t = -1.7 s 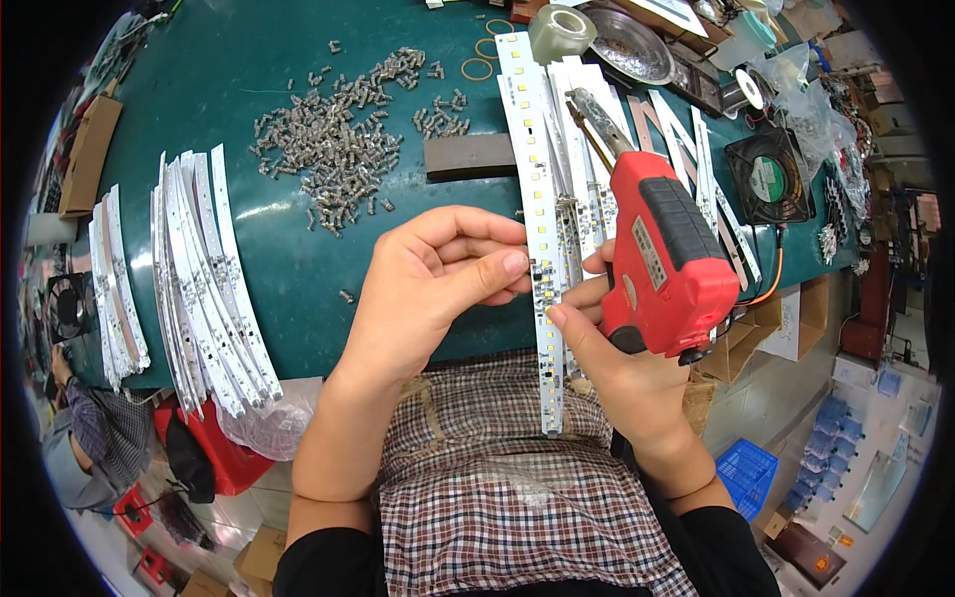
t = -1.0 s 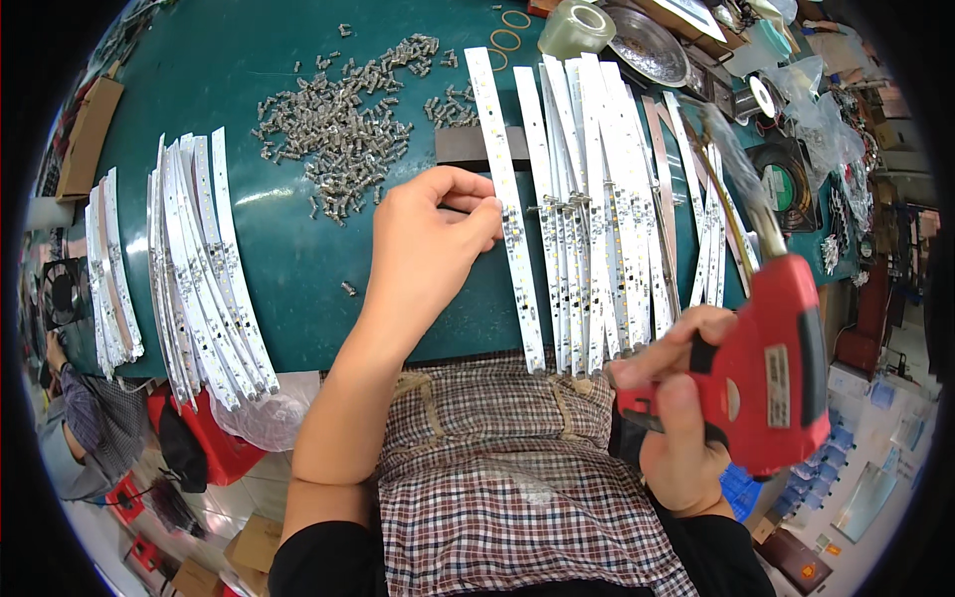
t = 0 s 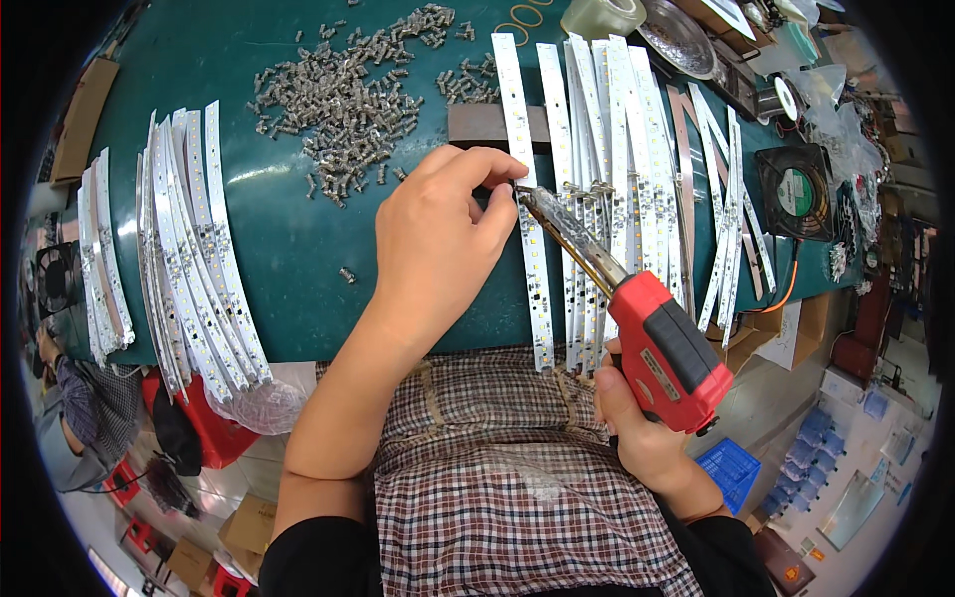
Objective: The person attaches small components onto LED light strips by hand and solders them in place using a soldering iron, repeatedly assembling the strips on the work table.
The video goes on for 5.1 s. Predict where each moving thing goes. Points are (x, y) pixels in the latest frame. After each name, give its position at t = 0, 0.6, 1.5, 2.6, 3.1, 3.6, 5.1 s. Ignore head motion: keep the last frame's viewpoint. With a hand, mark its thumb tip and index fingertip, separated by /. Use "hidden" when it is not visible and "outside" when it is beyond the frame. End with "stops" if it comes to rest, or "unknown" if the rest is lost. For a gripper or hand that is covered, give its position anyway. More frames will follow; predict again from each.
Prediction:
red soldering gun: (654, 331) (659, 331) (776, 235) (774, 217) (891, 407) (805, 275) (729, 249)
white LED strip: (528, 203) (527, 204) (521, 199) (573, 170) hidden hidden hidden
white LED strip: hidden hidden hidden hidden (845, 376) (691, 255) (602, 251)
left hand: (500, 192)/(510, 172) (499, 192)/(508, 171) (513, 219)/(513, 156) (560, 182)/(560, 142) (413, 106)/(404, 103) (479, 130)/(479, 117) (592, 233)/(583, 226)
right hand: (595, 372)/(600, 360) (597, 376)/(606, 347) (747, 264)/(787, 246) (761, 251)/(787, 227) (860, 373)/(876, 354) (691, 319)/(745, 267) (607, 305)/(657, 240)

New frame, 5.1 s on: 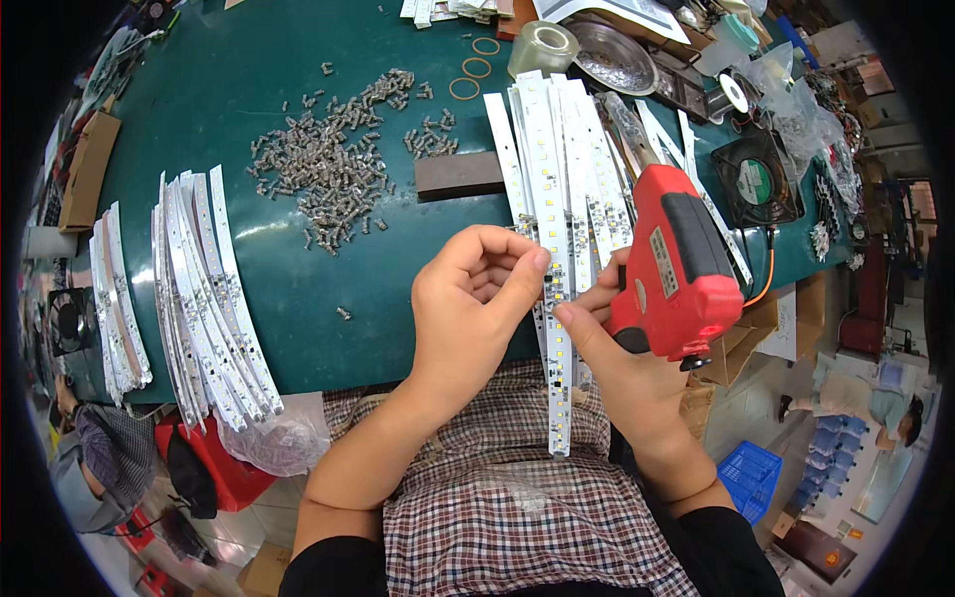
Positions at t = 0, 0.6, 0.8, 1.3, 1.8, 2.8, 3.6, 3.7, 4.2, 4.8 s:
red soldering gun: (671, 246) (719, 341) (661, 346) (619, 332) (620, 337) (711, 191) (814, 320) (807, 322) (736, 281) (690, 280)
white LED strip: (554, 269) (487, 238) (484, 238) (486, 237) (487, 239) (557, 243) hidden hidden hidden hidden
white LED strip: hidden hidden hidden hidden hidden hidden (741, 265) (727, 263) (604, 263) (551, 253)
left hand: (542, 254)/(536, 250) (473, 229)/(462, 225) (460, 226)/(457, 209) (463, 234)/(468, 213) (467, 237)/(472, 214) (557, 247)/(551, 186) (392, 198)/(384, 194) (389, 197)/(381, 194) (442, 215)/(438, 216) (531, 269)/(527, 257)
right hand: (565, 315)/(604, 251) (635, 389)/(655, 333) (593, 394)/(596, 376) (570, 387)/(571, 370) (573, 388)/(577, 366) (699, 229)/(730, 204) (736, 352)/(769, 307) (720, 352)/(762, 308) (631, 333)/(672, 281) (578, 343)/(620, 284)

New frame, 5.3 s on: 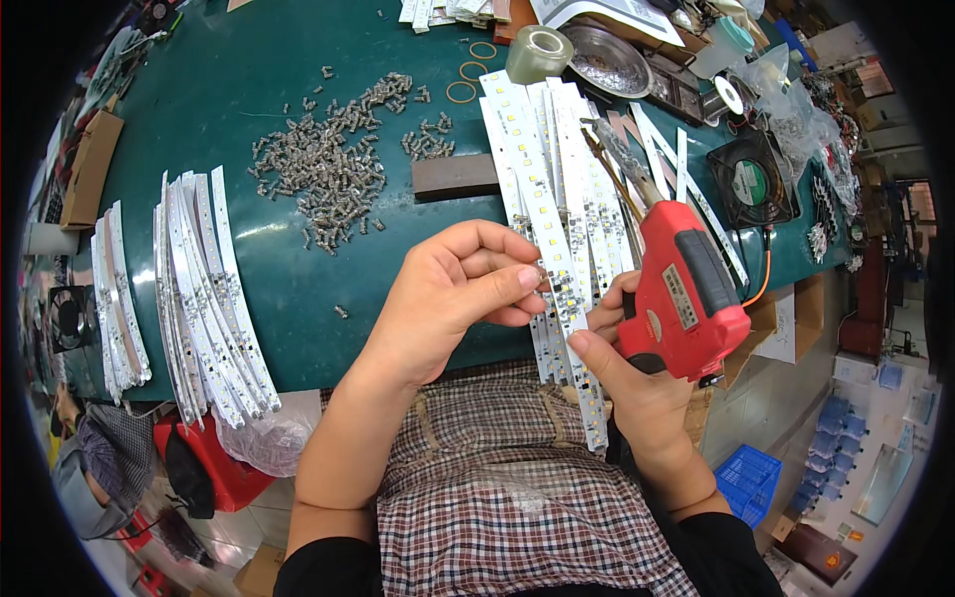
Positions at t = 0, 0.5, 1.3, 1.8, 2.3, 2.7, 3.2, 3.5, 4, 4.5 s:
red soldering gun: (682, 276) (677, 279) (659, 314) (650, 360) (619, 348) (612, 346) (712, 347) (727, 229) (714, 203) (815, 333)
white LED strip: (554, 261) (551, 261) (512, 261) (484, 240) (484, 240) (485, 241) (489, 240) (480, 240) (576, 241) hidden
white LED strip: (673, 228) (673, 228) (673, 228) (673, 228) (673, 228) (673, 228) (673, 228) (673, 228) (699, 261) (732, 310)
small metal component: (542, 272) (539, 297) hidden hidden hidden hidden hidden (465, 239) hidden hidden
left hand: (530, 268)/(531, 254) (531, 273)/(531, 258) (494, 247)/(496, 241) (459, 234)/(449, 216) (461, 243)/(468, 221) (464, 243)/(471, 223) (465, 239)/(474, 219) (477, 256)/(471, 209) (568, 255)/(566, 191) (444, 207)/(439, 198)
right hand: (571, 348)/(613, 283) (579, 341)/(608, 286) (566, 357)/(610, 308) (585, 408)/(590, 380) (564, 402)/(572, 377) (562, 397)/(572, 374) (643, 382)/(652, 365) (701, 259)/(731, 233) (697, 234)/(726, 209) (736, 350)/(778, 313)

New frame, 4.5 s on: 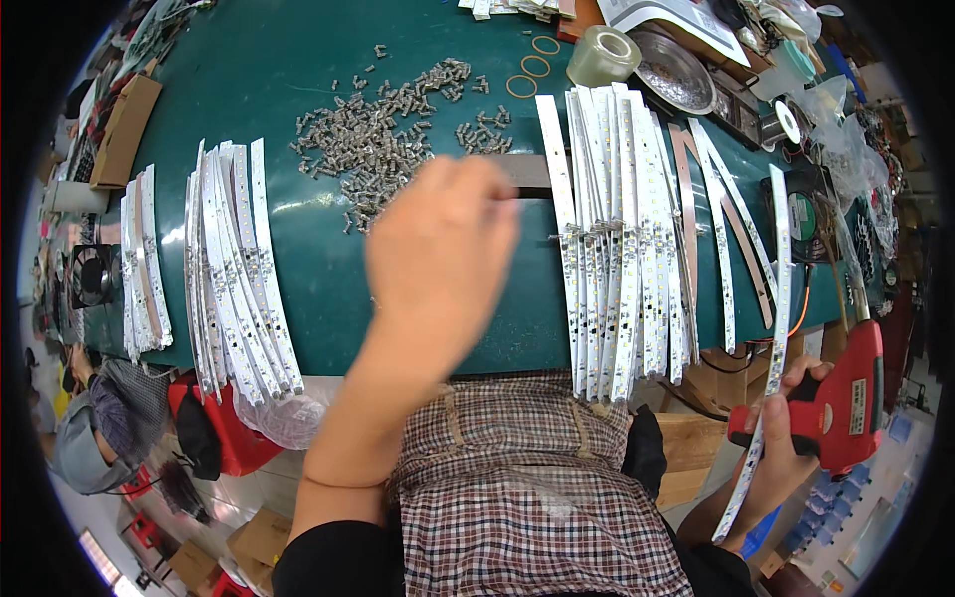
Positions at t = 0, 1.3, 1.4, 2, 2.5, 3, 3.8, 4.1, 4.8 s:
red soldering gun: (846, 388) (794, 366) (783, 358) (713, 345) (703, 354) (706, 356) (699, 362) stops
white LED strip: (777, 358) (702, 338) (690, 332) (623, 303) (611, 300) (607, 295) (612, 290) stops
small metal component: hidden (391, 154) (413, 166) (586, 279) (595, 300) (588, 302) (588, 307) (585, 305) (592, 303)
left hand: (498, 206)/(494, 195) (409, 138)/(397, 143) (407, 137)/(404, 145) (571, 276)/(583, 262) (581, 294)/(586, 283) (576, 293)/(585, 289) (577, 286)/(591, 296) (575, 285)/(589, 294) (577, 300)/(586, 288)
right hand: (769, 392)/(814, 361) (685, 394)/(739, 347) (667, 387)/(721, 334) (598, 369)/(653, 322) (589, 376)/(640, 326) (581, 377)/(620, 352) (591, 373)/(646, 328) stops

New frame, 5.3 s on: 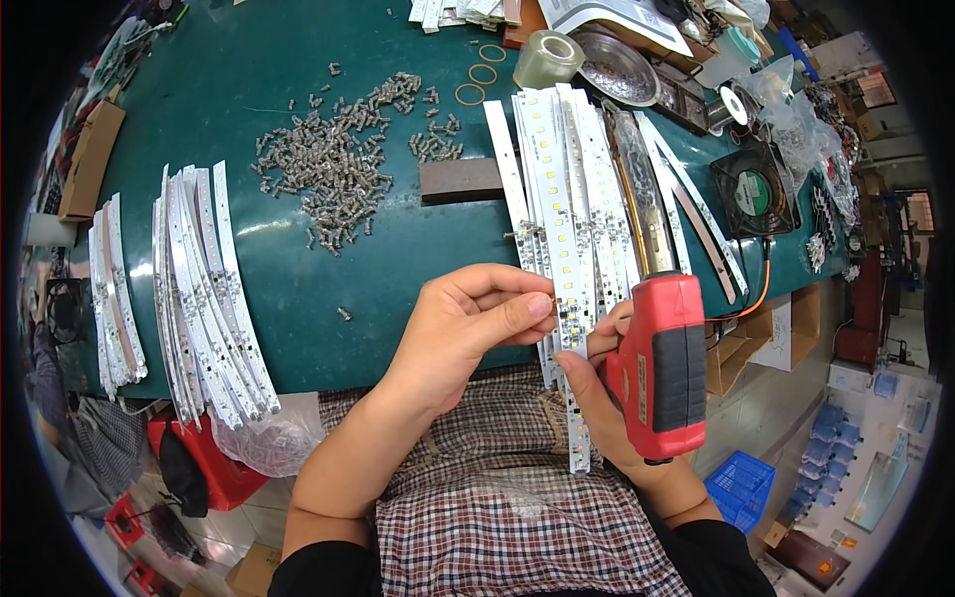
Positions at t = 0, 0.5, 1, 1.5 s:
red soldering gun: (664, 343) (664, 344) (628, 368) (712, 366)
white LED strip: (569, 282) (568, 281) (560, 281) (489, 253)
left hand: (539, 296)/(546, 284) (542, 295)/(547, 283) (547, 296)/(541, 290) (476, 242)/(469, 242)
right hand: (556, 367)/(599, 320) (552, 368)/(599, 320) (557, 367)/(598, 346) (624, 405)/(631, 379)

